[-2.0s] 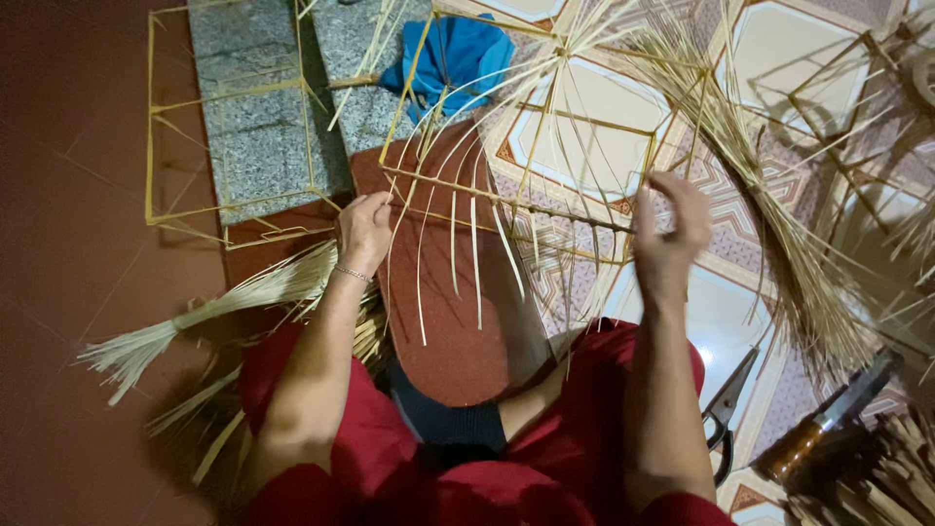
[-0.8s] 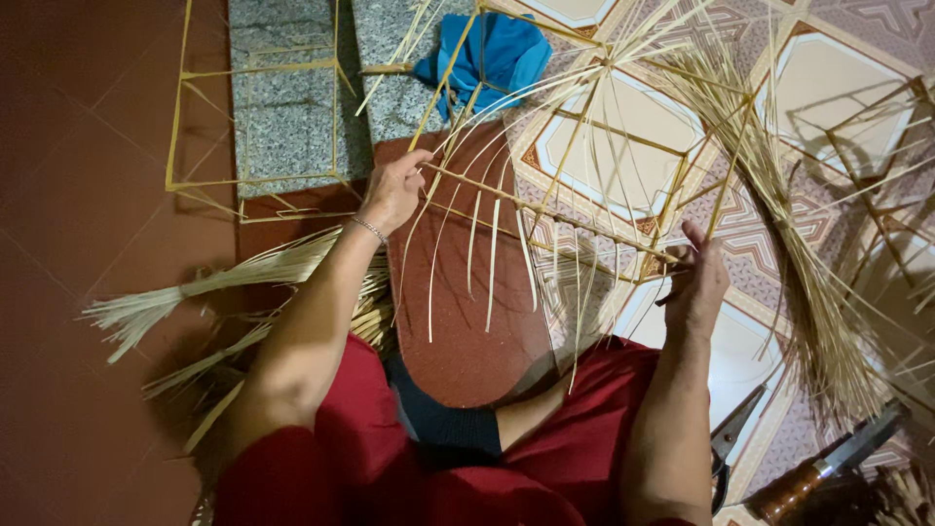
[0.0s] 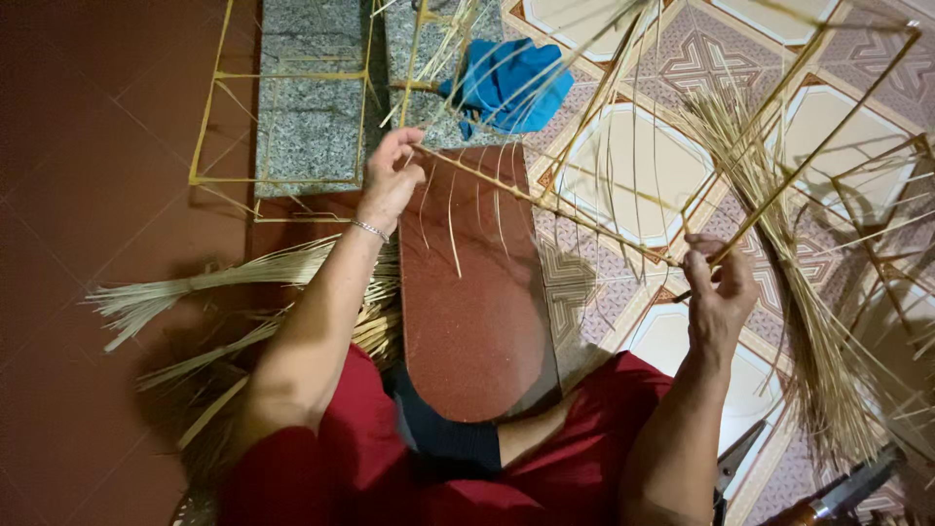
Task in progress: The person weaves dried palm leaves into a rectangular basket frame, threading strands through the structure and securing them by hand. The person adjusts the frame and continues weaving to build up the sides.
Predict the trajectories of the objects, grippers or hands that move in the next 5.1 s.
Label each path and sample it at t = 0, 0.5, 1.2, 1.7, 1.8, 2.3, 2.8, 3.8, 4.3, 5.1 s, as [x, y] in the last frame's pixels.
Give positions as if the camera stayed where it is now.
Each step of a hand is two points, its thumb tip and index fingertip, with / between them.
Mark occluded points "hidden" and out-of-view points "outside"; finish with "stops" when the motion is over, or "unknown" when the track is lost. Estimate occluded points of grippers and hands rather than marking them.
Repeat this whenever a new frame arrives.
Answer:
yellow wire basket frame with palm strands attached: [621, 110] [625, 59] [608, 78] [621, 117] [623, 138] [588, 178] [585, 200] [571, 185] [581, 186] [582, 186]
left hand: [418, 177]/[421, 139] [425, 144]/[412, 99] [378, 100]/[387, 93] [401, 147]/[433, 133] [412, 173]/[448, 175] [432, 253]/[450, 258] [408, 268]/[415, 253] [419, 180]/[435, 183] [436, 160]/[438, 169] [432, 124]/[427, 127]
right hand: [692, 254]/[696, 248] [750, 168]/[767, 151] [697, 204]/[720, 192] [717, 206]/[731, 207] [697, 231]/[710, 232] [668, 268]/[679, 269] [670, 282]/[694, 261] [454, 232]/[462, 232] stops

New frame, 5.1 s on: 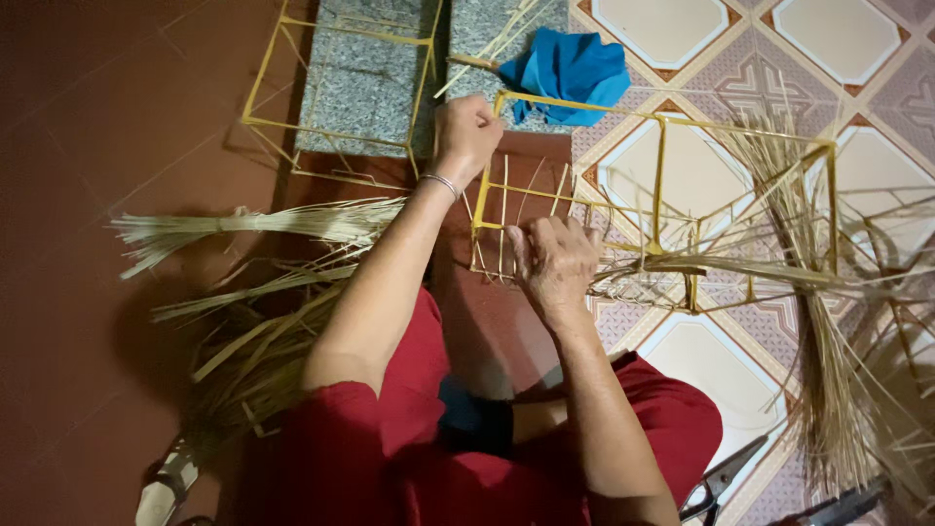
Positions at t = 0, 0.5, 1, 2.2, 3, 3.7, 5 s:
yellow wire basket frame with palm strands attached: [650, 205] [650, 199] [652, 202] [631, 196] [661, 180] [648, 195] [609, 204]
left hand: [503, 115]/[498, 118] [568, 94]/[551, 108] [586, 96]/[583, 95] [629, 221]/[637, 177] [613, 240]/[654, 198] [638, 246]/[632, 235] [569, 240]/[552, 234]
right hand: [512, 227]/[530, 235] [508, 224]/[528, 237] [507, 222]/[529, 237] [503, 242]/[506, 202] [695, 279]/[733, 260] [650, 256]/[657, 241] [738, 215]/[732, 217]

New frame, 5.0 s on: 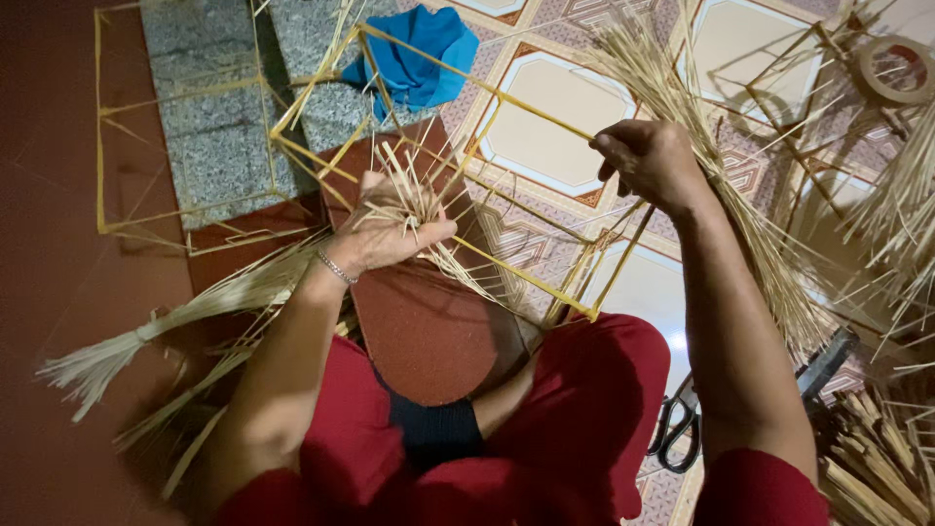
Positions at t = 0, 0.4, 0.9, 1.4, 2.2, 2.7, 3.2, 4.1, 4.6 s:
yellow wire basket frame with palm strands attached: [475, 183] [471, 186] [466, 167] [463, 162] [470, 154] [463, 156] [466, 153] [448, 156] [447, 150]
left hand: [449, 235]/[434, 233] [451, 236]/[438, 229] [452, 221]/[439, 218] [449, 218]/[437, 216] [450, 211]/[437, 214] [449, 205]/[433, 209] [455, 202]/[440, 205] [424, 198]/[418, 199] [427, 200]/[415, 195]
right hand: [599, 142]/[597, 144] [540, 120]/[554, 129] [610, 142]/[608, 149] [685, 150]/[680, 166] [643, 197]/[621, 206] [605, 262]/[595, 246] [612, 261]/[600, 272] [606, 155]/[629, 155] [625, 157]/[626, 154]

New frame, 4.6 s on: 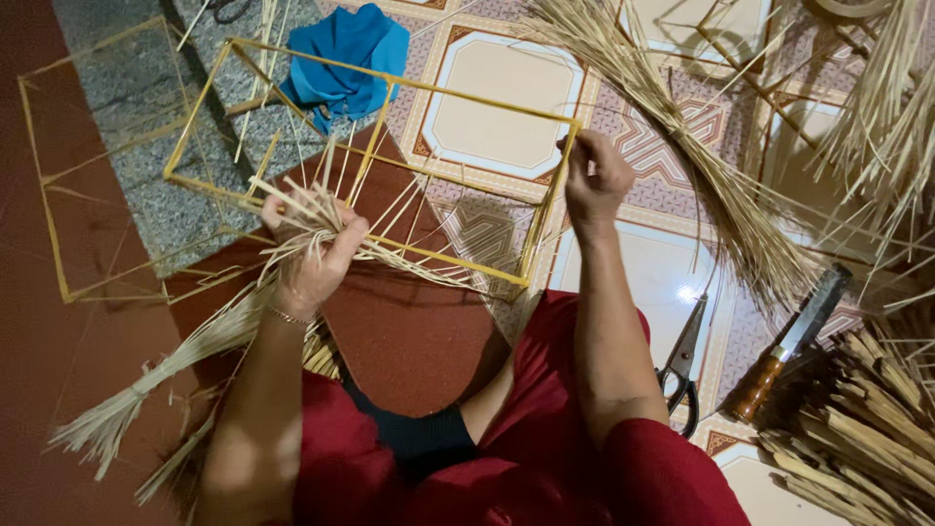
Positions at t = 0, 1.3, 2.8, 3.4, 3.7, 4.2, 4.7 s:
yellow wire basket frame with palm strands attached: [377, 168] [373, 169] [403, 165] [424, 154] [439, 146] [442, 136] [430, 132]
left hand: [364, 226]/[351, 223] [370, 221]/[363, 222] [404, 185]/[404, 187] [322, 228]/[322, 235] [304, 276]/[285, 285] [324, 251]/[310, 238] [324, 231]/[317, 224]
right hand: [573, 139]/[573, 135] [565, 201]/[561, 205] [559, 189]/[552, 192] [584, 173]/[575, 177] [568, 216]/[569, 207] [575, 185]/[573, 188] [597, 170]/[599, 156]

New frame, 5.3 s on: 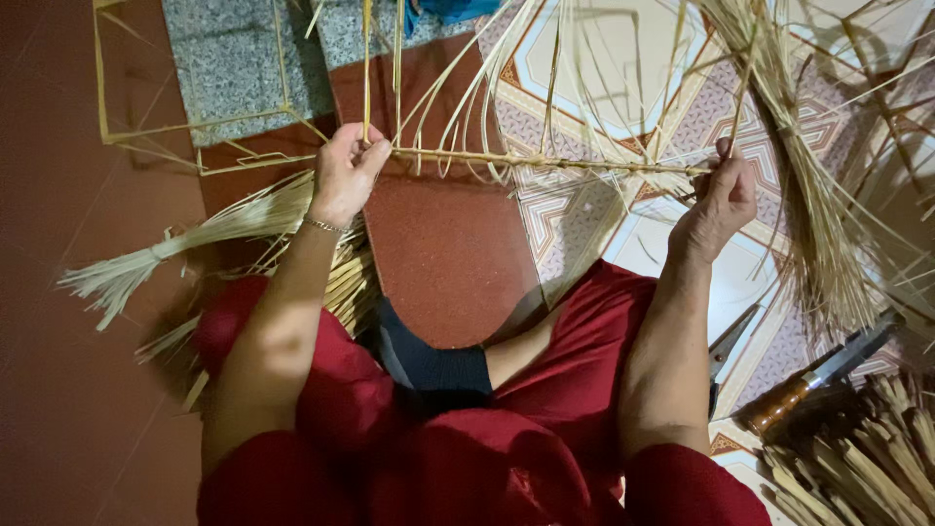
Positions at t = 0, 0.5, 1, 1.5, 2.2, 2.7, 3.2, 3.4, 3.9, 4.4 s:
yellow wire basket frame with palm strands attached: [552, 73] [554, 80] [568, 83] [566, 80] [565, 86] [580, 87] [580, 85] [580, 81] [579, 87] [554, 100]
left hand: [385, 147]/[380, 145] [392, 142]/[377, 134] [408, 147]/[393, 115] [404, 165]/[403, 161] [401, 177]/[394, 173] [410, 124]/[419, 127] [405, 118]/[411, 109] [403, 100]/[422, 100] [415, 116]/[414, 104] [405, 141]/[412, 149]
right hand: [737, 158]/[719, 149] [740, 158]/[715, 158] [578, 193]/[572, 195] [547, 164]/[553, 159] [548, 161]/[550, 139] [572, 164]/[566, 154] [571, 165]/[565, 152] [568, 167]/[564, 154] [566, 172]/[568, 171] [563, 183]/[567, 174]

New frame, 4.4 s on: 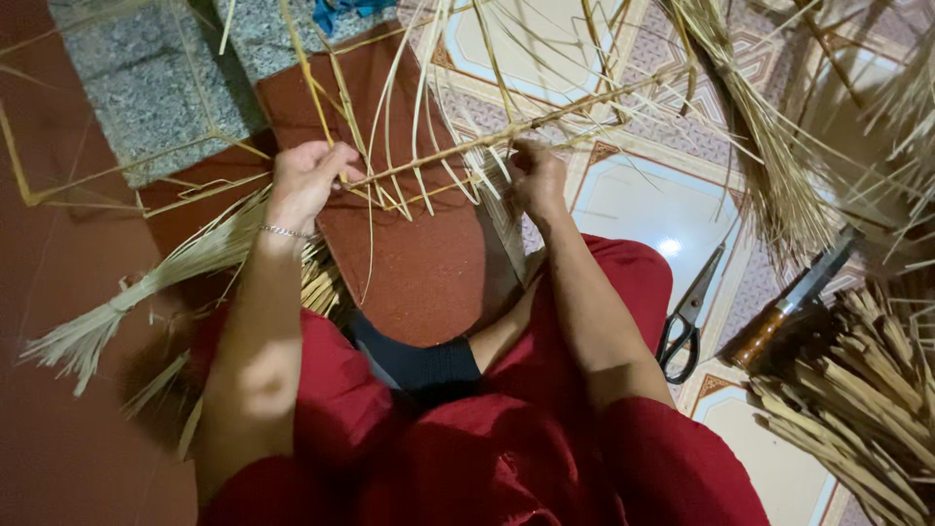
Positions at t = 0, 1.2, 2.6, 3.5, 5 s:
yellow wire basket frame with palm strands attached: [489, 80] [448, 55] [433, 42] [459, 59] [466, 126]
left hand: [345, 147]/[355, 154] [207, 72]/[229, 64] [213, 99]/[241, 83] [187, 113]/[198, 73] [158, 128]/[181, 92]
right hand: [516, 162]/[518, 153] [622, 113]/[613, 103] [642, 96]/[642, 80] [695, 119]/[690, 101] [669, 93]/[650, 94]

